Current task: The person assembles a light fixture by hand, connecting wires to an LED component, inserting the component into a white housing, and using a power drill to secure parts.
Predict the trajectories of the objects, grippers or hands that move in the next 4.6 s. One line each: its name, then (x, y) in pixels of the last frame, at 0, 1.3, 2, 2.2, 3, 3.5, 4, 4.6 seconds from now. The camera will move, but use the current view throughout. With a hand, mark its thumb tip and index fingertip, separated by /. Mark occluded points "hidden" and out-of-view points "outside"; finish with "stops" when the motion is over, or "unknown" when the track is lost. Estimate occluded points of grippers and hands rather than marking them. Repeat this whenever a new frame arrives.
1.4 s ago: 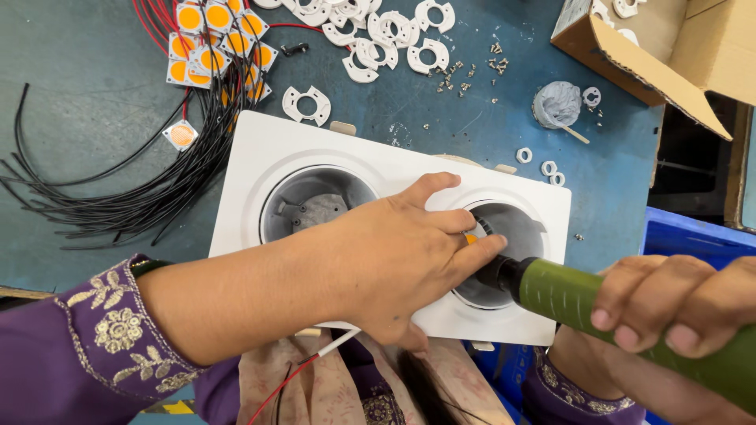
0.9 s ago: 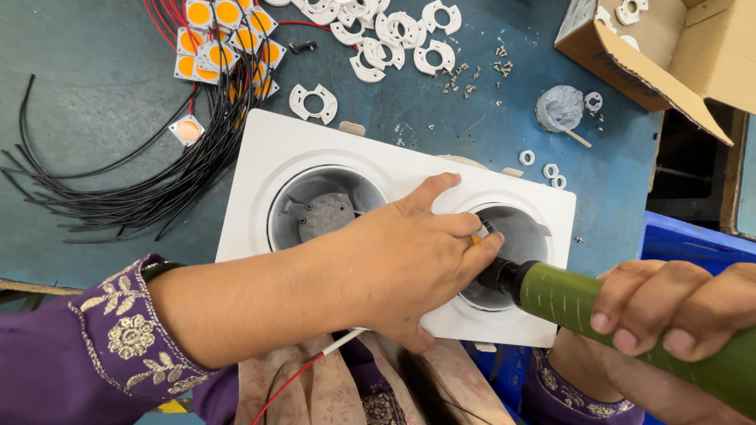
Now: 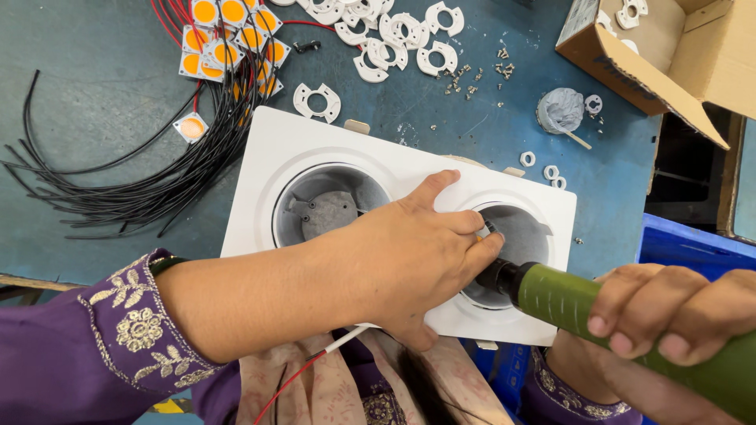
green electric screwdriver: (614, 312) (628, 282) (615, 282) (625, 291) (629, 316) (619, 322) (613, 321) (606, 322)
left hand: (417, 346)/(498, 235) (417, 348)/(507, 228) (432, 347)/(497, 206) (430, 346)/(499, 208) (418, 342)/(490, 213) stops
right hand: (623, 358)/(685, 353) (749, 269)/(668, 312) (675, 253)/(629, 305) outside/(647, 267) outside/(701, 300) outside/(740, 327) (733, 423)/(728, 323) (690, 398)/(704, 337)

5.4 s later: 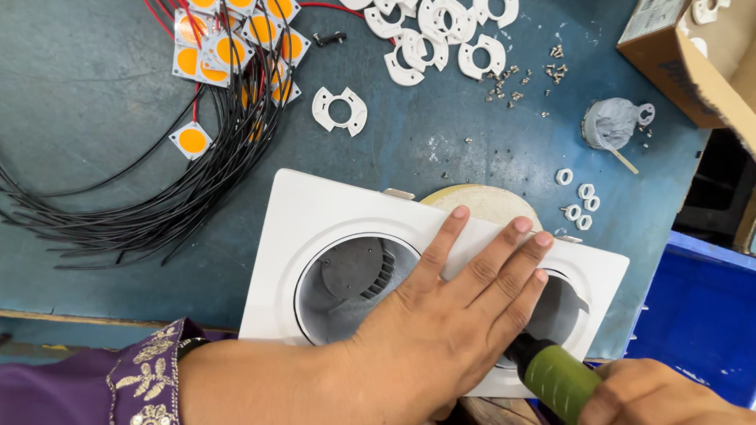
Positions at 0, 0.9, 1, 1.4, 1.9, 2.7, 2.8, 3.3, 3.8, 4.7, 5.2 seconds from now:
white twin-socket light housing: (431, 295) (443, 289) (450, 294) (467, 309) (456, 264) (476, 326) (469, 305) (438, 257) (450, 222) (435, 252) (448, 229)
green electric screwdriver: (567, 384) outside outside outside stops
left hand: (484, 350)/(533, 269) (437, 405)/(561, 278) (439, 407)/(563, 281) (454, 411)/(581, 280) (567, 274)/(504, 185) (378, 392)/(368, 327) (389, 380)/(381, 321) (396, 345)/(399, 299) (405, 379)/(419, 335) (308, 256)/(241, 139) (328, 254)/(234, 95)
right hand: (634, 416)/(618, 421) outside outside outside/(727, 409) (533, 366)/(533, 316) (638, 329)/(668, 316) (637, 306)/(658, 295) (602, 260)/(648, 216) (586, 266)/(586, 203) (470, 352)/(511, 299) (485, 332)/(513, 270)

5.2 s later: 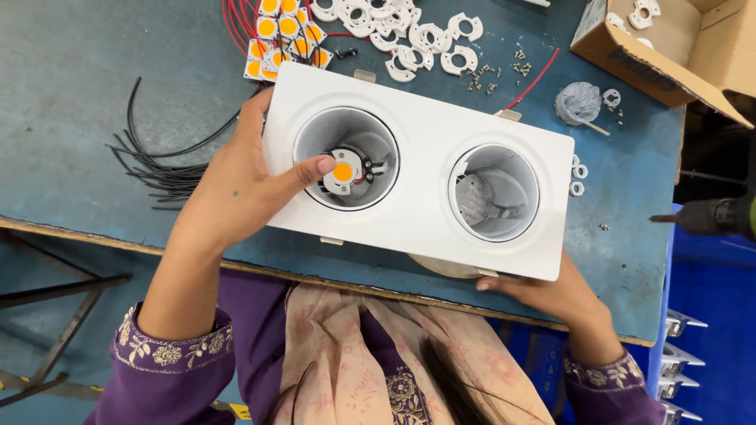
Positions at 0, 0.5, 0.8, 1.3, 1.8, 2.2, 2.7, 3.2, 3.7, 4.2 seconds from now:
white twin-socket light housing: (419, 174) (420, 148) (417, 157) (411, 195) (409, 205) (410, 203) (409, 202) (418, 197) (422, 179) (410, 205)
left hand: (329, 162)/(281, 87) (327, 136)/(289, 67) (322, 153)/(300, 90) (304, 190)/(281, 135) (304, 185)/(286, 131) (308, 179)/(285, 121) (306, 184)/(282, 124) (315, 181)/(285, 97) (316, 164)/(305, 123) (286, 198)/(282, 142)
right hand: (481, 283)/(499, 231) (553, 211)/(556, 173) (520, 224)/(537, 181) (511, 230)/(533, 178) (521, 259)/(531, 227) (485, 261)/(490, 220) (486, 259)/(492, 217) (498, 249)/(510, 206) (497, 255)/(508, 220) (492, 268)/(500, 215)

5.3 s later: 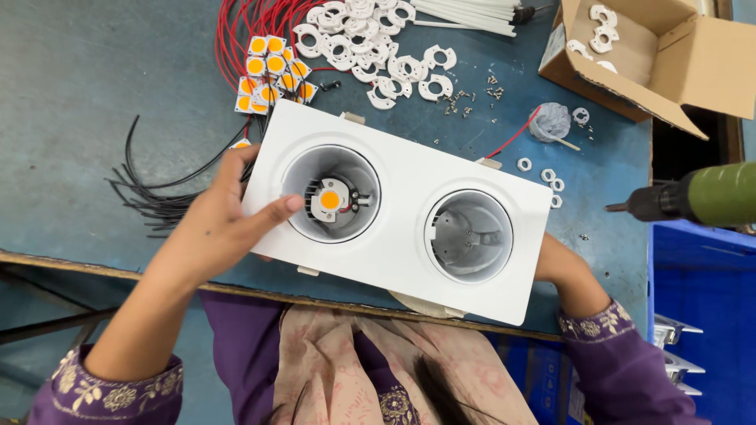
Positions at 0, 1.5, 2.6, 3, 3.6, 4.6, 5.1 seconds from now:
white twin-socket light housing: (399, 214) (403, 221) (401, 222) (398, 216) (403, 190) (404, 179) (406, 158)
cream tape roll: (428, 306) (428, 306) (428, 306) (428, 306) (437, 272) (443, 258) (432, 231)
left hand: (298, 198)/(265, 152) (288, 168)/(289, 136) (287, 171)/(286, 142) (282, 175)/(273, 140) (276, 168)/(285, 146) (271, 173)/(291, 158) (277, 123)/(304, 125)
right hand: (489, 272)/(479, 214) (489, 304)/(494, 250) (487, 277)/(495, 239) (483, 289)/(515, 225) (461, 315)/(481, 245) (453, 304)/(485, 224) (456, 292)/(483, 207)

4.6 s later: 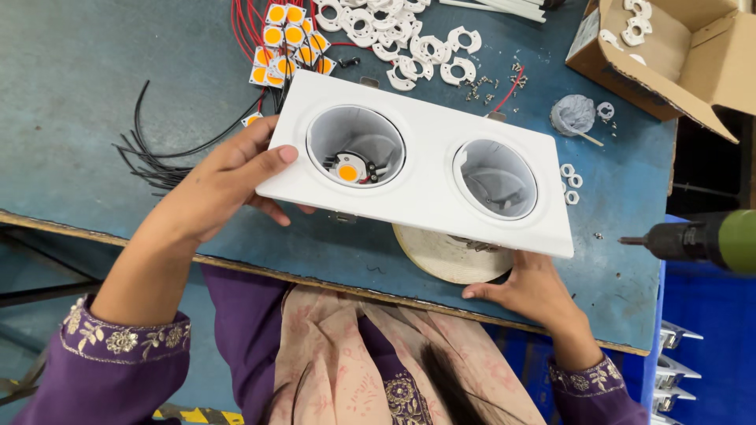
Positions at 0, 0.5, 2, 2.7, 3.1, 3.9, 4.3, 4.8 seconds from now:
white twin-socket light housing: (423, 163) (426, 141) (425, 170) (427, 179) (430, 183) (432, 189) (428, 185) (429, 169)
cream tape roll: (458, 246) (454, 215) (451, 257) (453, 275) (453, 275) (453, 275) (453, 275) (458, 260)
left hand: (288, 150)/(307, 137) (296, 99)/(321, 103) (285, 169)/(301, 123) (309, 173)/(307, 121) (312, 181)/(317, 124) (318, 181)/(321, 149) (310, 184)/(306, 138) (303, 155)/(303, 115)
right hand: (463, 294)/(498, 214) (466, 281)/(497, 196) (493, 233)/(499, 207) (493, 239)/(508, 205) (495, 241)/(510, 209) (488, 239)/(504, 208) (487, 252)/(499, 220) (487, 269)/(498, 240)

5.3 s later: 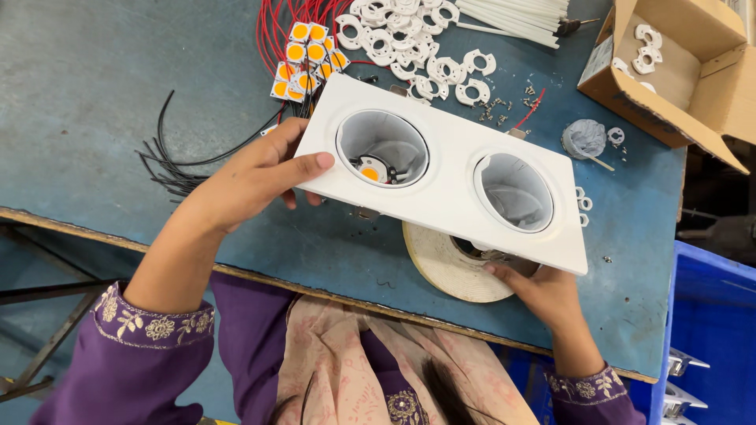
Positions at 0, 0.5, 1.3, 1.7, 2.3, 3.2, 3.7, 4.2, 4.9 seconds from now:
white twin-socket light housing: (445, 172) (431, 230) (438, 202) (432, 209) (433, 220) (441, 197) (440, 217) (428, 231) (453, 183)
cream tape roll: (468, 253) (472, 263) (484, 293) (484, 293) (484, 293) (484, 293) (484, 293) (484, 293) (490, 257)
left hand: (326, 161)/(331, 145) (316, 223)/(315, 151) (323, 206)/(317, 153) (320, 200)/(324, 137) (323, 206)/(325, 148) (323, 184)/(325, 148) (317, 225)/(325, 174) (320, 229)/(316, 173) (306, 145)/(324, 140)
right hand: (491, 271)/(507, 232) (500, 256)/(508, 218) (490, 269)/(507, 229) (486, 254)/(504, 216) (480, 267)/(494, 227) (498, 282)/(522, 232) (602, 312)/(544, 244) (486, 316)/(486, 291) (507, 292)/(539, 240)

